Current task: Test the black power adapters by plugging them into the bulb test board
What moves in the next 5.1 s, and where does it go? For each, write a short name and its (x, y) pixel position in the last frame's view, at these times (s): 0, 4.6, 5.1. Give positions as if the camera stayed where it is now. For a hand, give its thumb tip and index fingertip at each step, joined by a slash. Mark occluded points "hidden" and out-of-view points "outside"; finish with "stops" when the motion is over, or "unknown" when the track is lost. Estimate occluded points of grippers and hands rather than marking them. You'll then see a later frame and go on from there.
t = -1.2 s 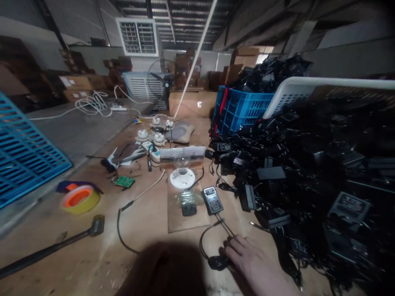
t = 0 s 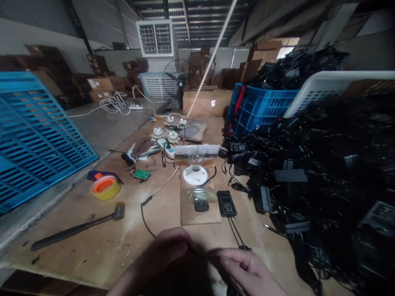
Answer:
right hand: (221, 256)/(212, 269) (319, 265)/(344, 274) (353, 139)/(358, 134)

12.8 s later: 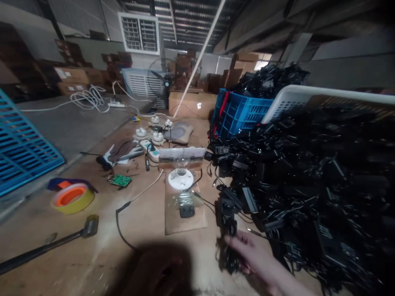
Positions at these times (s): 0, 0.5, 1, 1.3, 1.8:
black power adapter with cord: (226, 211) (215, 214) (214, 213) (213, 211) (213, 208)
left hand: (174, 276)/(176, 261) (160, 263)/(161, 265) (167, 265)/(170, 263) (176, 278)/(182, 271) (175, 278)/(177, 277)
right hand: (222, 241)/(224, 249) (227, 280)/(219, 269) (182, 272)/(176, 273) (200, 235)/(205, 214) (212, 210)/(219, 196)

